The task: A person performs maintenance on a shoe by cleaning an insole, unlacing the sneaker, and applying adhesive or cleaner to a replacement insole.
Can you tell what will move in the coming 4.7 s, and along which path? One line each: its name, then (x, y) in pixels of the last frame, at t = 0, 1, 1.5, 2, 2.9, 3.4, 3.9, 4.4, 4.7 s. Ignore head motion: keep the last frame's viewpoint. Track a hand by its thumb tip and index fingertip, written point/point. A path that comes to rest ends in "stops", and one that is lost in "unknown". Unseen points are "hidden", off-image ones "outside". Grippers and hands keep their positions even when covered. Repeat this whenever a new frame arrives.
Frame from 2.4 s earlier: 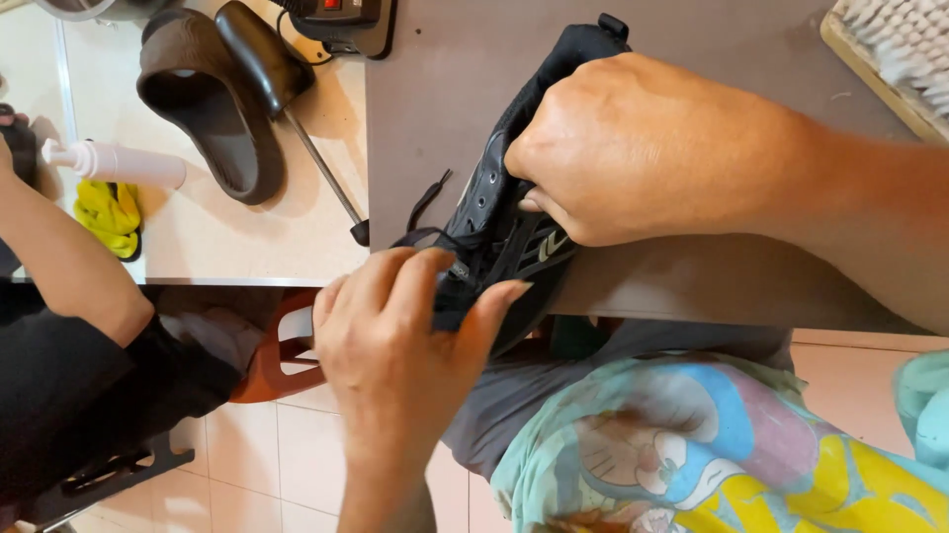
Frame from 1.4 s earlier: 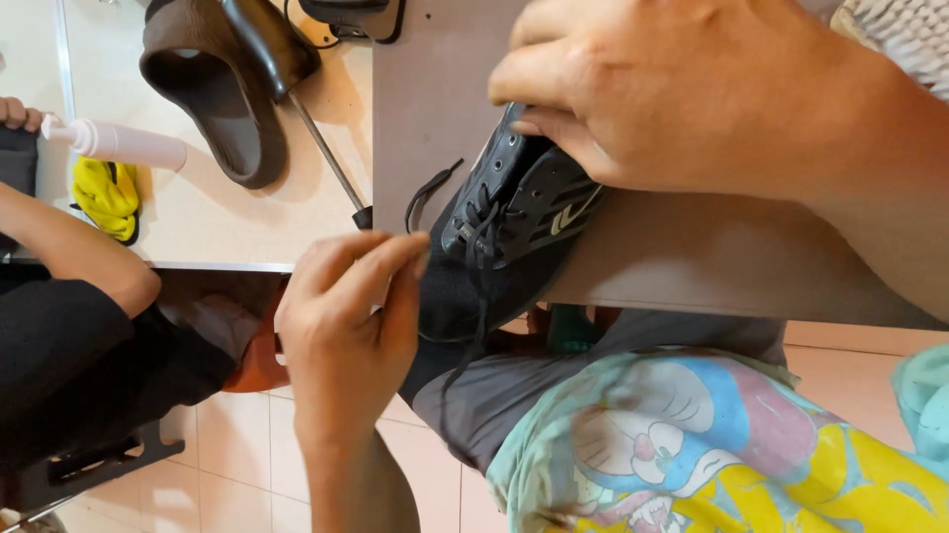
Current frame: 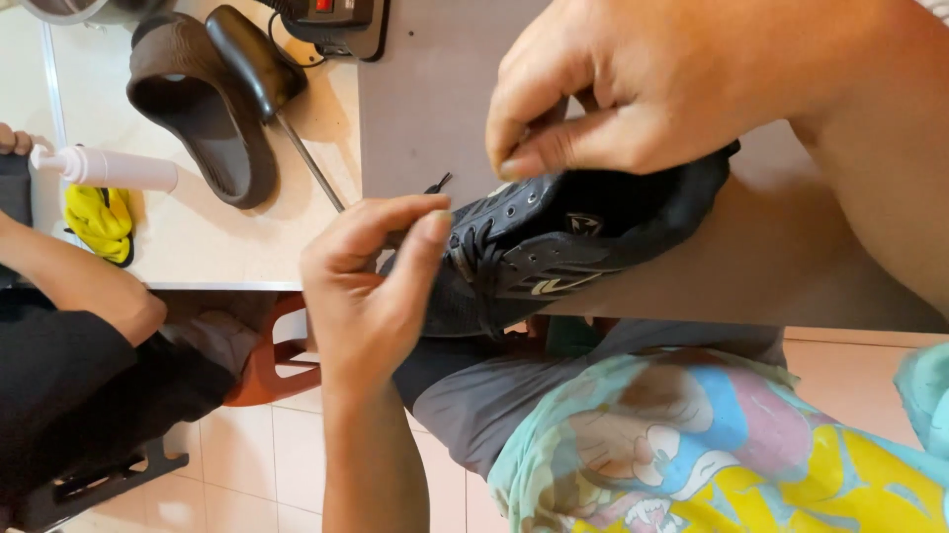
black sneaker: (556, 241) (541, 224) (545, 236) (548, 235) (556, 236) (551, 230) (550, 234) (545, 247) (549, 240)
black shoelace: (474, 259) (474, 259) (469, 222) (423, 230) (481, 256) (471, 237) (301, 162) (472, 176) (483, 170)
left hand: (441, 214)/(446, 209) (372, 213)/(378, 201) (427, 188)/(437, 211) (333, 339)/(355, 347) (408, 244)/(381, 192) (455, 272)/(454, 257) outside (451, 225)/(465, 213) (497, 220)/(496, 227)
right hand: (514, 171)/(518, 182) (489, 145)/(509, 156) (515, 181)/(522, 179) (532, 181)/(530, 184) (537, 186)/(540, 183) (540, 181)/(540, 181) (540, 194)/(541, 188) (545, 188)/(521, 183) (560, 187)/(550, 171)

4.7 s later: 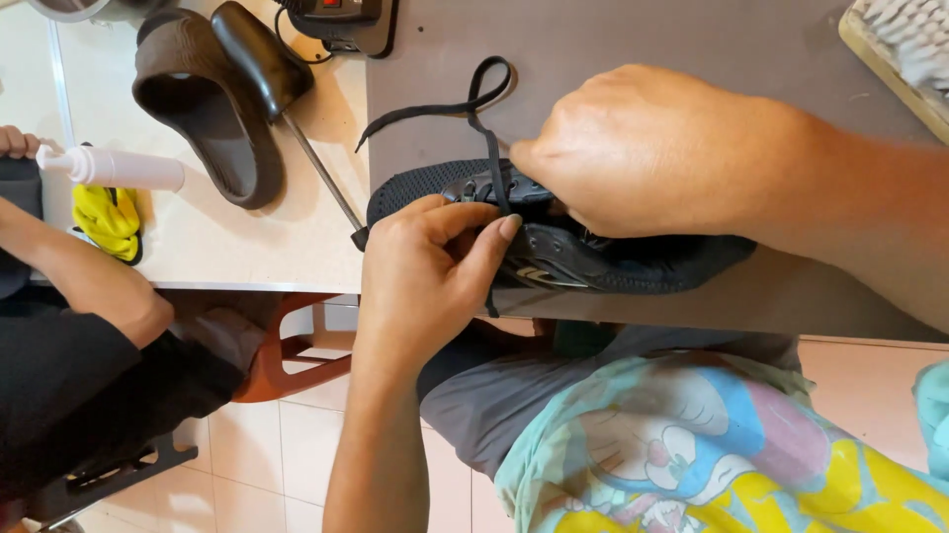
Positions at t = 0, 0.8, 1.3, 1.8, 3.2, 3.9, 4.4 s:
black sneaker: (560, 241) (571, 210) (574, 208) (571, 201) (579, 206) (569, 218) (560, 226)
black shoelace: (494, 170) (464, 229) (437, 294) (377, 275) (507, 256) (506, 266) (492, 238)
left hand: (508, 222)/(507, 228) (366, 293)/(400, 269) (353, 410)/(350, 444) (168, 473)/(211, 476) (483, 171)/(499, 158) (483, 170)/(460, 188) (503, 194)/(468, 158)
right hand: (572, 187)/(561, 170) (618, 163)/(613, 156) (626, 143)/(596, 149) (625, 139)/(609, 146) (609, 155)/(595, 155) (574, 163)/(581, 154) (579, 160)/(585, 168)

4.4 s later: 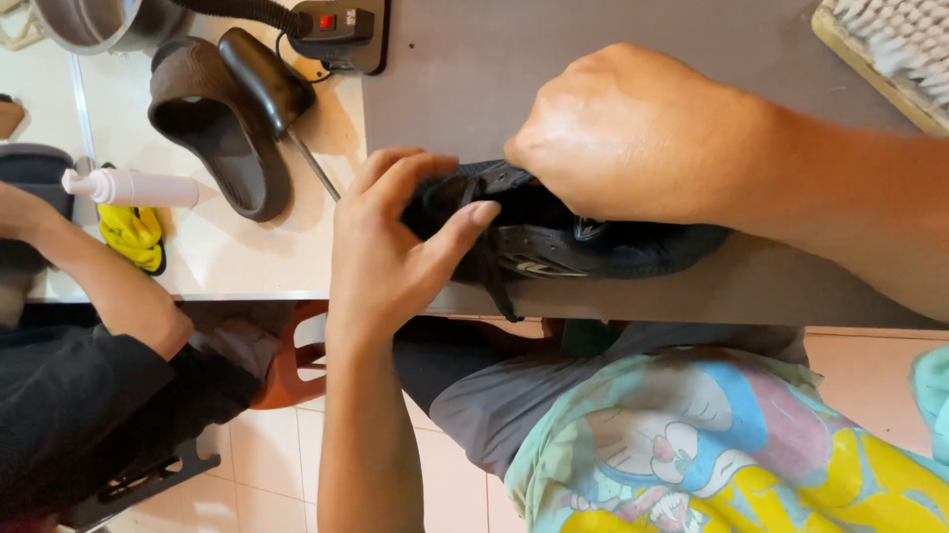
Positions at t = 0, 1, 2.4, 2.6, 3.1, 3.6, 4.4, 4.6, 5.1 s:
black sneaker: (549, 230) (542, 235) (543, 238) (540, 235) (544, 241) (542, 248) (541, 243) stops
black shoelace: (482, 244) (378, 240) (466, 236) (467, 246) (371, 194) (456, 180) (449, 193) (444, 192) (454, 184)
left hand: (487, 202)/(455, 169) (385, 326)/(365, 274) (503, 272)/(457, 272) (481, 266)/(481, 266) (218, 237)/(162, 149) (481, 260)/(449, 254) (410, 242)/(416, 248) (437, 253)/(440, 260) (474, 229)/(450, 273)
right hand: (563, 166)/(570, 173) (559, 172)/(566, 181) (564, 177)/(561, 186) (562, 177)/(554, 181) (569, 179)/(563, 191) (567, 185)/(563, 198) (571, 187)/(555, 191) (566, 181)/(555, 188) (570, 175)/(557, 180)

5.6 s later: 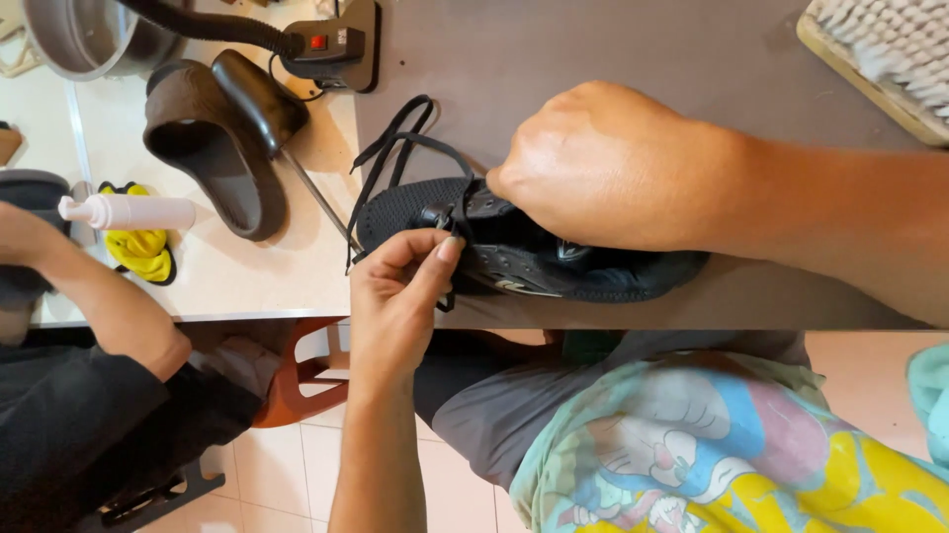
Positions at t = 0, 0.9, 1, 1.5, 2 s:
black sneaker: (531, 247) (534, 246) (556, 231) (547, 231) (544, 226)
black shoelace: (452, 200) (430, 259) (440, 273) (404, 290) (455, 282)
left hand: (451, 242)/(457, 247) (344, 366)/(391, 350) (384, 410)/(390, 401) (261, 412)/(304, 422) (441, 522)/(468, 445)
right hand: (539, 188)/(547, 199) (550, 169)/(543, 178) (580, 155)/(552, 169) (579, 154)/(560, 171) (530, 192)/(550, 167)

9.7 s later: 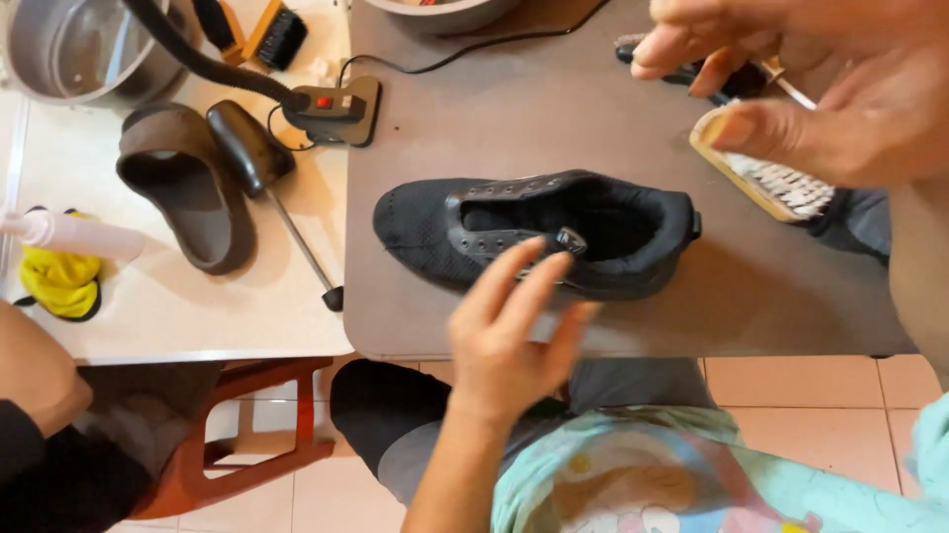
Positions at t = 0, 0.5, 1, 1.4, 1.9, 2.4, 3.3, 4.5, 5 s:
black sneaker: (534, 234) (478, 280) (470, 281) (462, 273) (434, 254) (434, 256) (443, 253) (433, 259) (446, 254)
left hand: (581, 292)/(555, 249) (492, 356)/(465, 352) (438, 316)/(433, 306) (404, 258)/(411, 262) (313, 200)/(326, 210) (303, 187)/(295, 173) (482, 269)/(448, 258) (455, 297)/(436, 279) (464, 306)/(468, 288)
right hand: (705, 133)/(658, 41) (515, 281)/(473, 240) (516, 308)/(489, 267) (482, 293)/(441, 253) (518, 326)/(539, 331) (520, 399)/(523, 348) (484, 239)/(443, 236) (459, 276)/(442, 284) (487, 275)/(494, 281)

